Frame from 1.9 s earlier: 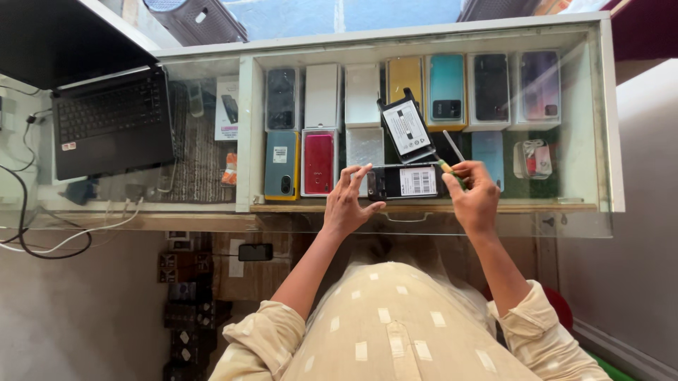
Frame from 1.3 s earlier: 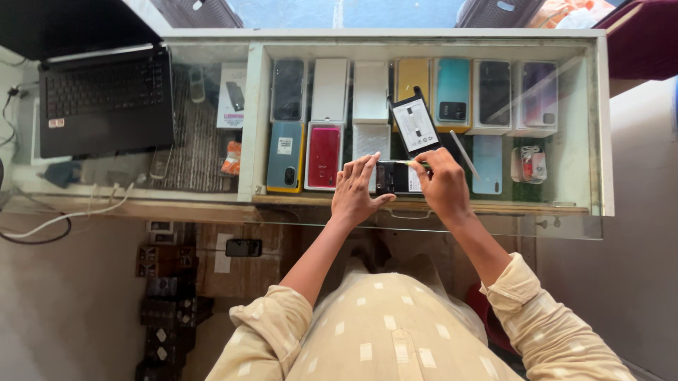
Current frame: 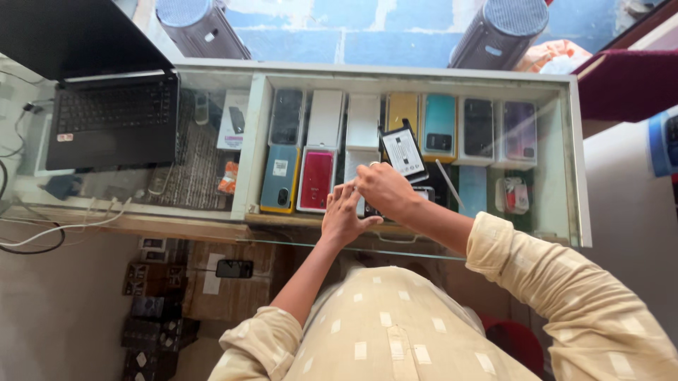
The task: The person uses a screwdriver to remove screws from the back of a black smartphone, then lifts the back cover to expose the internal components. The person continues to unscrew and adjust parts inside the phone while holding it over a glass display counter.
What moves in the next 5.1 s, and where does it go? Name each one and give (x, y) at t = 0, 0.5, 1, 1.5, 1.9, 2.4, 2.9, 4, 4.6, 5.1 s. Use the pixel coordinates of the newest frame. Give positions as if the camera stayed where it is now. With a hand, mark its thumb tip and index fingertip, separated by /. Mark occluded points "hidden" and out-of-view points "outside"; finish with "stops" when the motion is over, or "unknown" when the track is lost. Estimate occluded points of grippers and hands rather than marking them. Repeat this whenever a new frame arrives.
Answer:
green and yellow screwdriver: hidden hidden hidden hidden hidden hidden (379, 177) (451, 175) (411, 181) (407, 183)
left hand: (380, 223)/(364, 183) (377, 224)/(364, 183) (377, 224)/(363, 183) (377, 224)/(364, 182) (377, 225)/(364, 182) (377, 225)/(364, 181) (378, 222)/(364, 179) (397, 173)/(396, 168) (377, 223)/(370, 180) (376, 225)/(370, 183)
right hand: (372, 191)/(371, 185) (377, 191)/(378, 184) (375, 186)/(375, 182) (383, 183)/(379, 181) (378, 186)/(377, 179) (382, 184)/(381, 179) (389, 178)/(386, 175) (450, 177)/(456, 171) (413, 181)/(417, 177) (408, 182)/(414, 179)

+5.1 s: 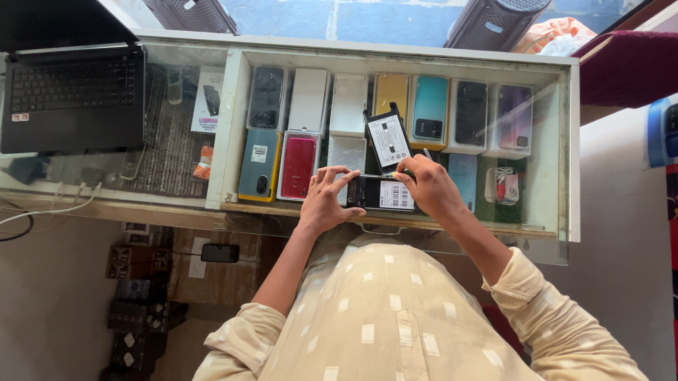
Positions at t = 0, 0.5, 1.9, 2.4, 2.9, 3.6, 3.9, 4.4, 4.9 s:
green and yellow screwdriver: (395, 176) (376, 173) (387, 173) (381, 172) (384, 168) stops
right hand: (396, 175)/(402, 171) (376, 176)/(385, 169) (382, 176)/(390, 162) (375, 176)/(380, 168) (377, 171)/(384, 158) (378, 171)/(385, 157) (379, 171)/(389, 155) (381, 172)/(388, 159) (379, 173)/(386, 161)

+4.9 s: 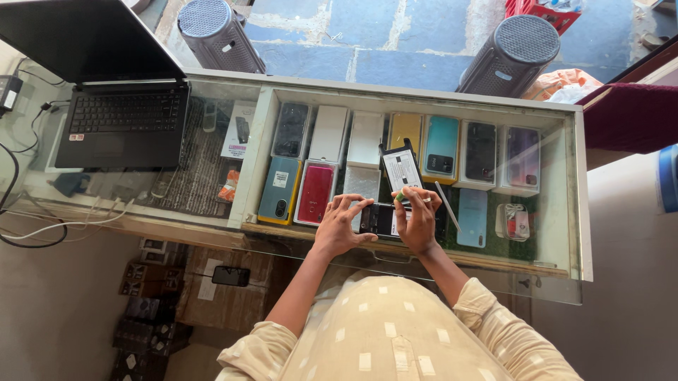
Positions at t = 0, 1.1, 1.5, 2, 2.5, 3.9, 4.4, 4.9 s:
left hand: (375, 243)/(371, 200) (374, 243)/(371, 200) (374, 243)/(371, 200) (375, 242)/(370, 200) (374, 243)/(371, 200) (394, 208)/(392, 202) stops

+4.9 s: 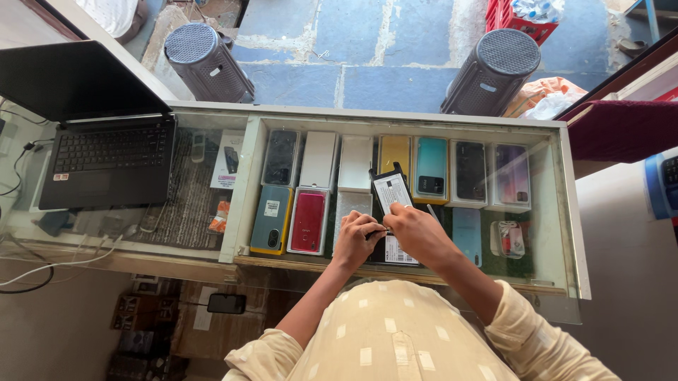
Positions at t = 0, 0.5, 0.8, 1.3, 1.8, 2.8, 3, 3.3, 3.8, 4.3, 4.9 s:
green and yellow screwdriver: hidden (434, 223) (445, 229) (437, 240) (420, 212) (429, 217) (425, 217) (428, 222) (420, 227) (411, 227) (409, 223)
left hand: (384, 234)/(382, 230) (387, 229)/(384, 226) (398, 218)/(394, 214) (412, 217)/(408, 215) (462, 363)/(472, 350) (447, 322)/(459, 303) (446, 359)/(460, 342) (403, 254)/(402, 223) (394, 266)/(392, 224) stops
right hand: (397, 230)/(394, 229) (433, 224)/(434, 218) (449, 230)/(452, 227) (441, 239)/(442, 235) (423, 211)/(421, 208) (431, 220)/(432, 217) (429, 221)/(431, 218) (432, 225)/(435, 220) (420, 228)/(422, 223) (413, 226)/(418, 223) (409, 226)/(415, 223)

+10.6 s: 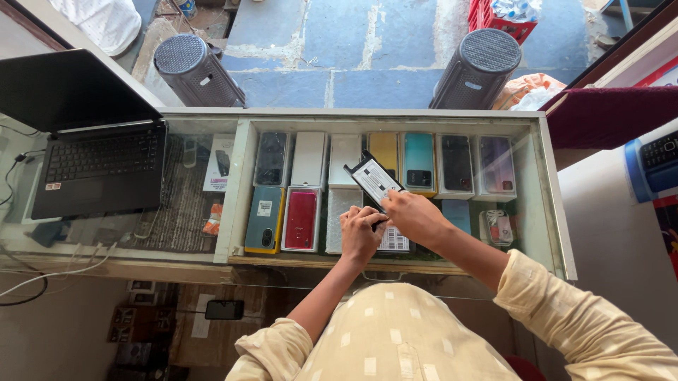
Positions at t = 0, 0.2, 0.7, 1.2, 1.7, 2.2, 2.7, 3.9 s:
green and yellow screwdriver: hidden hidden (424, 214) (427, 228) (432, 225) (421, 220) (411, 216) (384, 213)
left hand: (388, 222)/(385, 218) (387, 222)/(385, 218) (386, 215)/(381, 215) (387, 200)/(384, 196) (384, 228)/(377, 205) (383, 253)/(376, 211) stops
right hand: (393, 221)/(392, 212) (396, 217)/(392, 214) (424, 215)/(426, 211) (432, 229)/(434, 227) (432, 225)/(436, 223) (422, 220)/(425, 215) (414, 216)/(418, 212) (402, 218)/(402, 211)

